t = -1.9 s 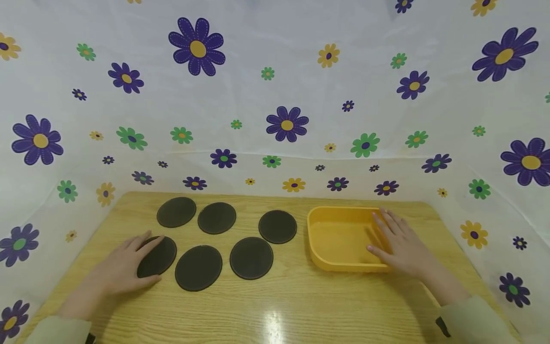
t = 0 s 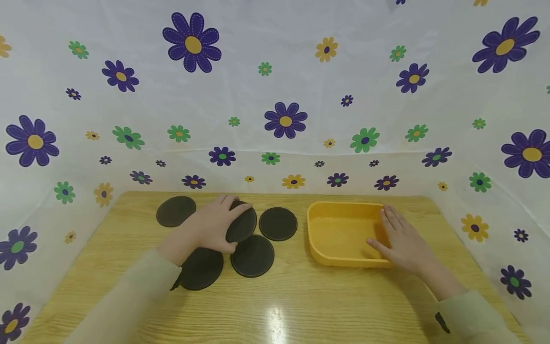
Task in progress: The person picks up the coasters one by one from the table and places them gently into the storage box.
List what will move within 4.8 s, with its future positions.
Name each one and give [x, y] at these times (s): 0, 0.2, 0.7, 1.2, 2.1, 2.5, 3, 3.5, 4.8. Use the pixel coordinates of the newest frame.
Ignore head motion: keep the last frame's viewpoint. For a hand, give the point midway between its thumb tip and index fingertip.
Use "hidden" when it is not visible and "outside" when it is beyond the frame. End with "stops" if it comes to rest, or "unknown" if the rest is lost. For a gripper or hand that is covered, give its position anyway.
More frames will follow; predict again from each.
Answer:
round black coaster: [238, 222] [259, 221] [311, 217] [338, 228] [333, 239] stops
round black coaster: [278, 224] [278, 224] [278, 224] [278, 224] [278, 224] [278, 224] [278, 224] [278, 224] [290, 207]
left hand: [247, 223] [266, 222] [316, 220] [343, 229] [338, 231] [315, 221] [295, 221] [290, 224] [301, 209]

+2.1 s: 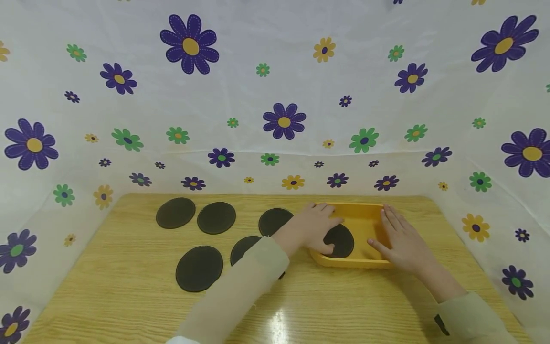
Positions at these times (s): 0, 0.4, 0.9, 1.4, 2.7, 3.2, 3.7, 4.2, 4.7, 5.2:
round black coaster: [277, 224] [277, 224] [277, 224] [277, 224] [290, 208] [325, 213] [335, 225] [334, 233] [333, 239] [331, 238]
left hand: [338, 231] [315, 222] [295, 222] [290, 225] [300, 210] [331, 216] [344, 229] [344, 236] [342, 236] [331, 233]

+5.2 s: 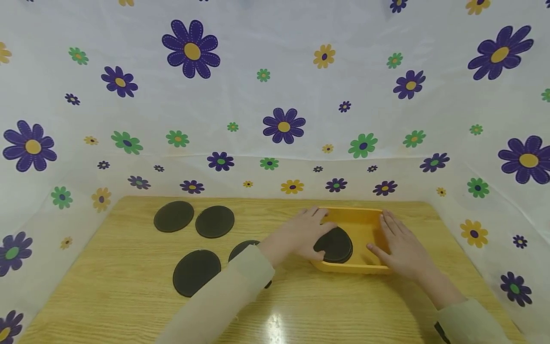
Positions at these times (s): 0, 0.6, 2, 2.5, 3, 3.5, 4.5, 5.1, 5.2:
round black coaster: [250, 262] [250, 262] [250, 262] [252, 259] [262, 245] [286, 234] [326, 229] [333, 235] [332, 238]
left hand: [330, 237] [309, 244] [267, 263] [267, 262] [276, 250] [297, 238] [337, 235] [344, 240] [344, 241]

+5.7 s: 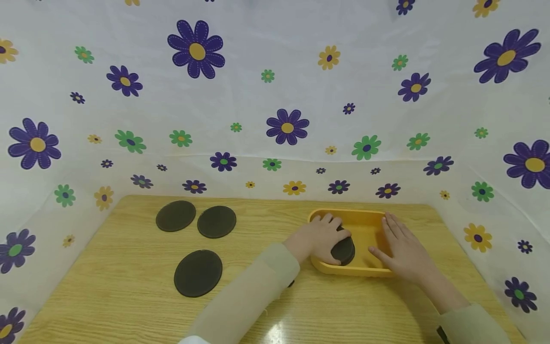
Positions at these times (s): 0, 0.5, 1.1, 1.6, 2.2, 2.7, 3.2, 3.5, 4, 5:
round black coaster: [198, 273] [198, 273] [198, 273] [198, 273] [198, 273] [198, 273] [199, 272] [199, 271] [206, 269] [244, 249]
left hand: [345, 246] [343, 244] [327, 243] [289, 249] [245, 265] [224, 275] [219, 271] [218, 271] [223, 270] [259, 252]

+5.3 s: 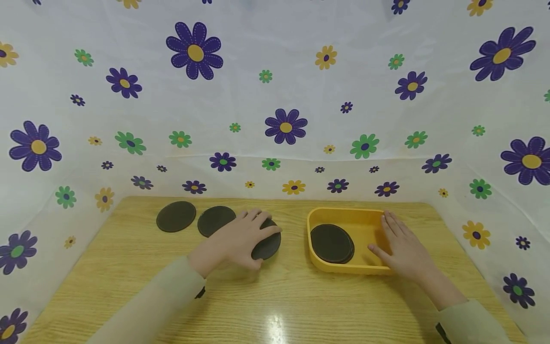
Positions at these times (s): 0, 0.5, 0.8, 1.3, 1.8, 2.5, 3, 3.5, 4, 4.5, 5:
round black coaster: [260, 239] [284, 232] [296, 229] [317, 225] [334, 229] [333, 239] stops
left hand: [274, 243] [296, 236] [308, 234] [327, 231] [345, 235] [344, 242] [343, 241] [337, 236] [317, 225] [289, 222] [264, 226]

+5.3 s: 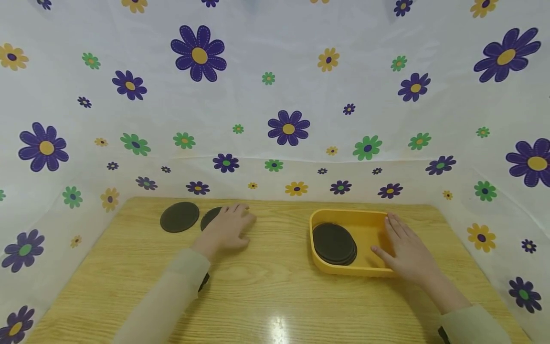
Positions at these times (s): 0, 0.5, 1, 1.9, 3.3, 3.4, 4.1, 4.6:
round black coaster: [219, 223] [219, 223] [219, 223] [221, 221] [282, 214] [287, 215] [331, 232] [337, 242]
left hand: [254, 227] [244, 222] [240, 220] [239, 221] [294, 219] [301, 221] [342, 237] [352, 244]

